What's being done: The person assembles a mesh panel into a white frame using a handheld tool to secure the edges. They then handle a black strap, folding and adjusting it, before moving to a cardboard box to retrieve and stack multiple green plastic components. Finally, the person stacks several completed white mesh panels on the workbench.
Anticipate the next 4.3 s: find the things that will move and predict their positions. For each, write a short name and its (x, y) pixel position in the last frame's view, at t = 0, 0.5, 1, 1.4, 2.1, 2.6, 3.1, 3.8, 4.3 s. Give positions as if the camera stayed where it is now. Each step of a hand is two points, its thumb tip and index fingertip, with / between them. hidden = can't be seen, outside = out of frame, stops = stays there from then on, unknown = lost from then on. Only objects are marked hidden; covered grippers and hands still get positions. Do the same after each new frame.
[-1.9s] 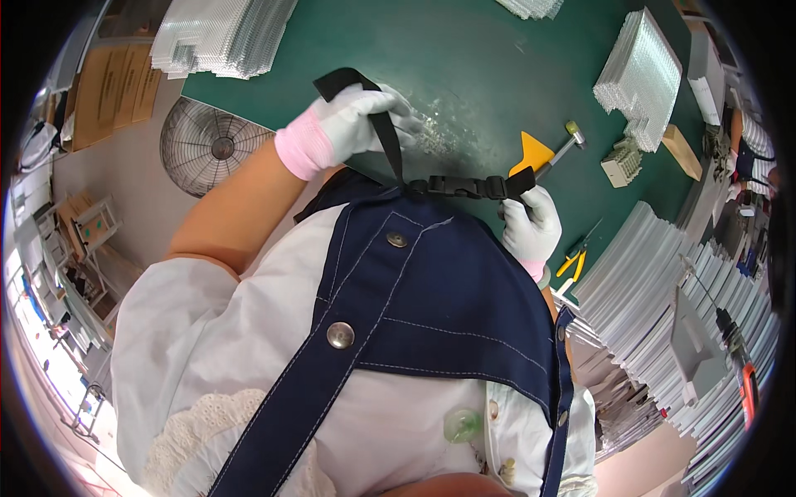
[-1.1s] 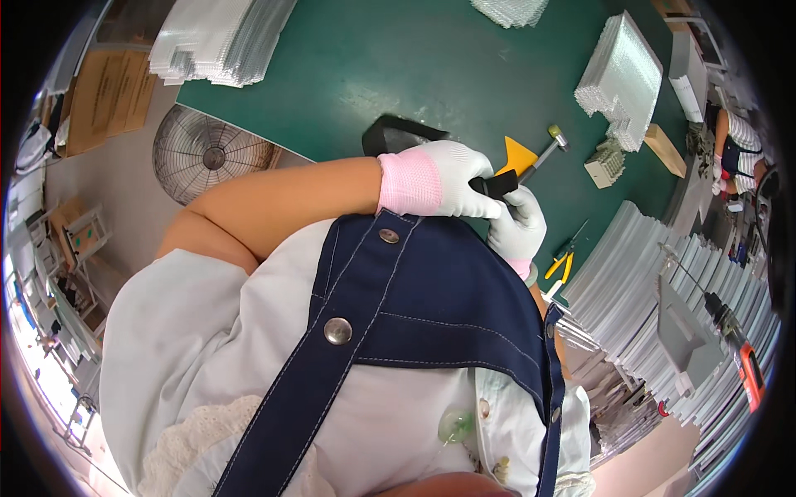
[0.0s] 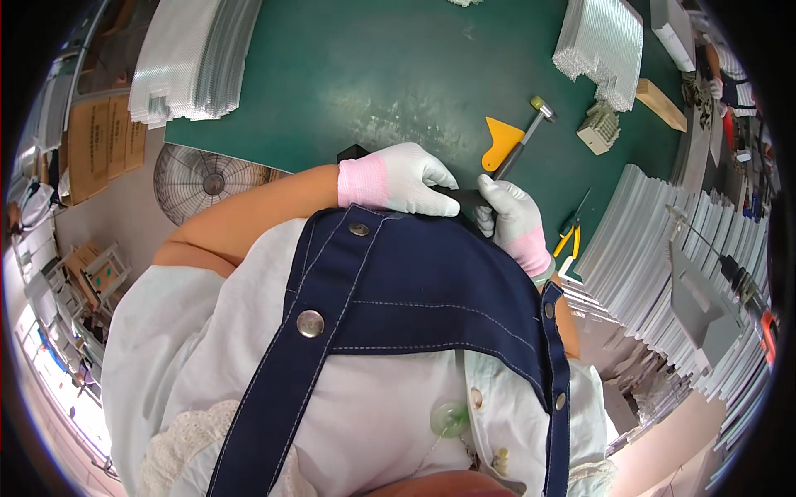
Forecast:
black strap with buckle: (463, 198) (465, 188) (465, 197) (480, 220) (439, 206) (465, 236) (472, 187) (453, 184) (451, 183)
left hand: (448, 213)/(445, 186) (450, 199)/(442, 179) (449, 184)/(440, 188) (452, 200)/(441, 201) (432, 170)/(421, 188) (432, 183)/(422, 191) (444, 173)/(435, 190) (442, 165)/(440, 176) (447, 170)/(440, 182)
right hand: (484, 176)/(488, 203) (489, 169)/(481, 177) (488, 284)/(484, 273) (534, 267)/(533, 268) (445, 360)/(437, 353) (517, 309)/(517, 297) (499, 218)/(494, 228) (454, 203)/(457, 193) (447, 194)/(459, 206)

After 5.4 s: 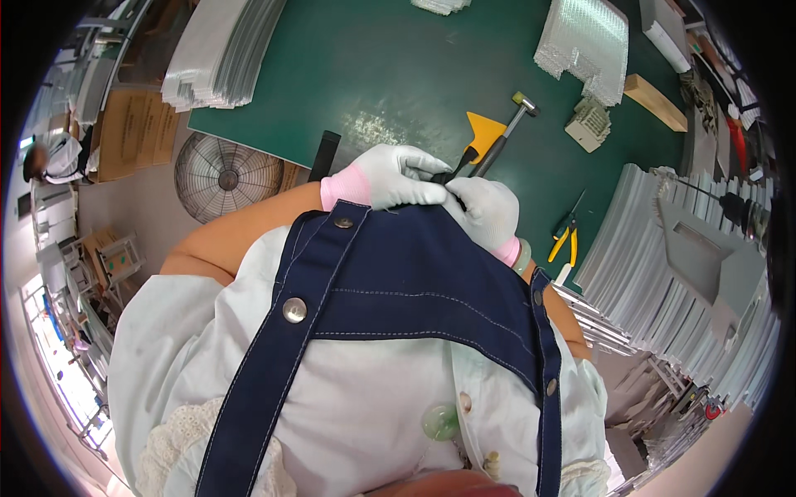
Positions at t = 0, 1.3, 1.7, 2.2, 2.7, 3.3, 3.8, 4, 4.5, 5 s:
black strap with buckle: (444, 179) (454, 173) (452, 175) (449, 177) (456, 170) (459, 175) (455, 171) (452, 172) (461, 177) (471, 176)
left hand: (439, 194)/(443, 170) (440, 175)/(444, 166) (433, 179)/(418, 173) (436, 177)/(436, 178) (446, 171)/(449, 168) (447, 189)/(450, 163) (443, 170)/(448, 168) (442, 164)/(448, 171) (475, 156)/(457, 183) (464, 165)/(447, 184)
right hand: (440, 191)/(450, 198) (455, 180)/(467, 186) (454, 182)/(460, 186) (453, 183)/(458, 186) (451, 180)/(458, 181) (453, 192)/(459, 187) (452, 180)/(479, 145) (452, 178)/(471, 140) (474, 158)/(475, 157) (489, 172)/(491, 171)

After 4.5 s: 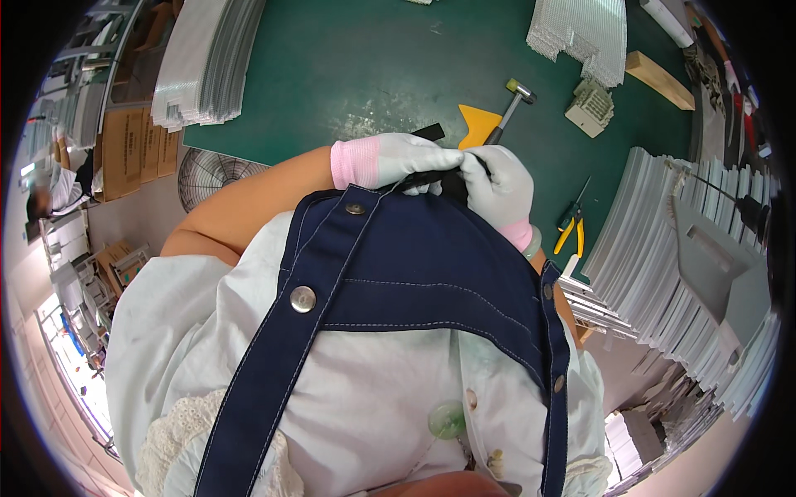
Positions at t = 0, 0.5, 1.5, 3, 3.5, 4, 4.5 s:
black strap with buckle: (450, 180) (461, 178) (450, 186) (372, 160) (357, 153) (360, 159) (382, 153)
left hand: (462, 158)/(448, 185) (452, 167)/(437, 187) (449, 210)/(446, 182) (343, 107)/(351, 99) (312, 132)/(304, 126) (319, 139)/(308, 136) (368, 161)/(355, 165)
right hand: (463, 158)/(463, 157) (480, 172)/(483, 170) (468, 194)/(476, 189) (397, 157)/(398, 155) (354, 169)/(372, 178) (361, 172)/(374, 180) (397, 91)/(390, 118)

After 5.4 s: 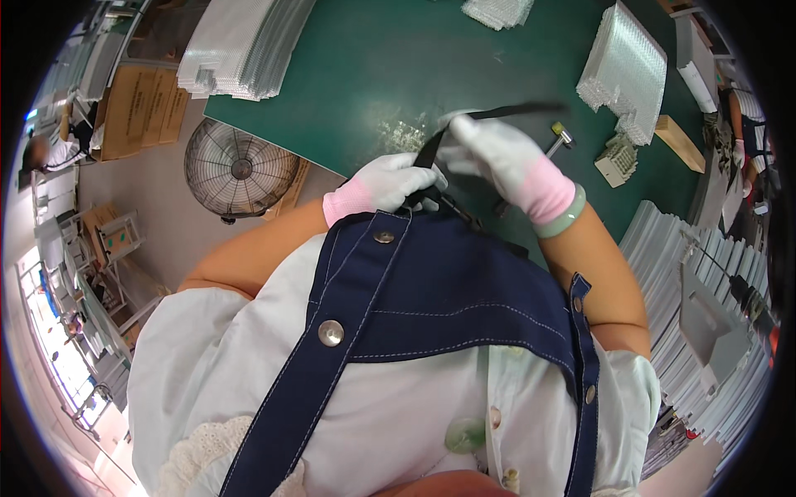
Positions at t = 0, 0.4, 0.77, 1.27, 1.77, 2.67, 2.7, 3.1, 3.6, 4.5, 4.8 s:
black strap with buckle: (434, 186) (444, 199) (455, 200) (467, 165) (467, 150) (472, 176) (472, 175) (464, 184) (463, 183) (458, 191) (465, 184)
left hand: (439, 176)/(442, 186) (402, 138)/(409, 156) (395, 148)/(395, 111) (461, 181)/(461, 165) (471, 167)/(471, 124) (463, 190)/(459, 184) (463, 189)/(460, 184) (454, 193)/(453, 192) (466, 204)/(458, 190) (438, 200)/(427, 192) (455, 182)/(451, 181)
right hand: (459, 121)/(443, 142) (454, 222)/(459, 201) (454, 221)/(459, 199) (473, 171)/(469, 168) (480, 151)/(471, 154) (478, 180)/(474, 175) (478, 180)/(475, 175) (473, 186)/(469, 178) (472, 186)/(468, 176) (469, 184)/(468, 175) (472, 170)/(469, 177)

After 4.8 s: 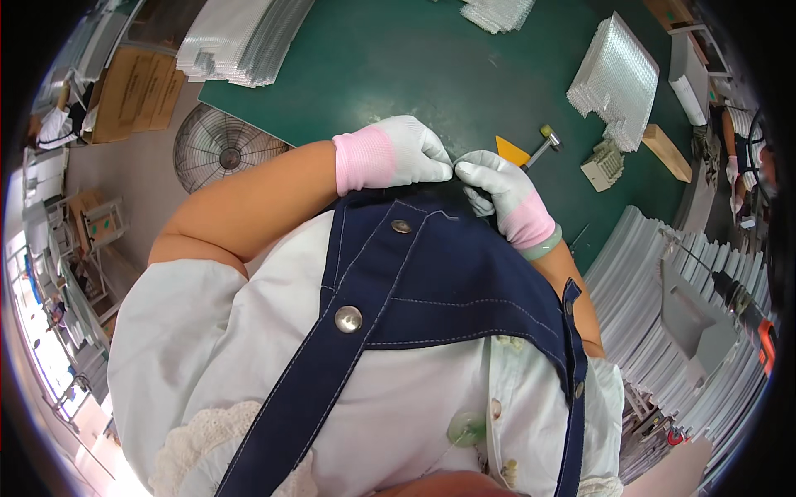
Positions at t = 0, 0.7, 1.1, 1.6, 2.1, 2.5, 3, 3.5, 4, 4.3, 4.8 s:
black strap with buckle: (453, 178) (448, 196) (436, 201) (439, 188) (437, 188) (435, 188) (439, 192) (439, 178) (429, 176) (445, 171) (441, 175)
left hand: (444, 175)/(439, 174) (428, 196)/(424, 189) (417, 204)/(414, 199) (424, 193)/(415, 185) (421, 189)/(404, 182) (414, 189)/(401, 181) (412, 191)/(398, 186) (428, 189)/(407, 181) (405, 190)/(406, 169) (420, 183)/(423, 153) (428, 187)/(425, 181)
right hand: (460, 164)/(456, 172) (456, 211)/(447, 183) (446, 214)/(447, 203) (447, 194)/(449, 190) (446, 193)/(444, 194) (442, 196)/(442, 191) (438, 205)/(437, 194) (427, 190)/(430, 188) (458, 166)/(453, 174) (478, 157)/(469, 166) (450, 180)/(452, 182)

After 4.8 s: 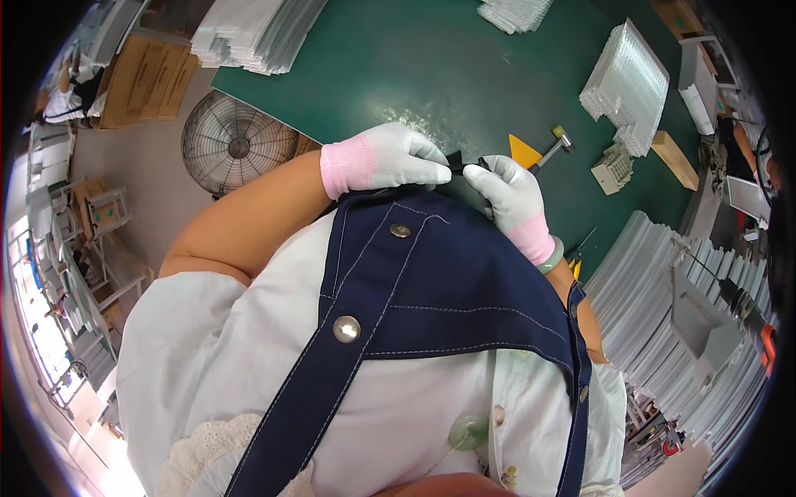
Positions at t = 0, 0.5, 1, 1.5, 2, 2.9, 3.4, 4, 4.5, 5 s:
black strap with buckle: (458, 166) (453, 172) (422, 185) (426, 219) (377, 200) (272, 102) (272, 93) (266, 91) (289, 108) (346, 141)
left hand: (445, 177)/(441, 172) (438, 180)/(434, 182) (373, 186)/(377, 165) (300, 289)/(307, 284) (252, 276)/(259, 258) (281, 114)/(296, 119) (274, 79)/(277, 95) (245, 55)/(239, 74) (244, 74)/(239, 90) (239, 94)/(233, 65)
right hand: (467, 171)/(467, 174) (463, 174)/(463, 177) (473, 204)/(474, 169) (513, 270)/(507, 264) (459, 218)/(459, 208) (282, 84)/(260, 76) (264, 98)/(281, 99) (270, 98)/(291, 102) (304, 113)/(322, 116) (419, 170)/(418, 157)

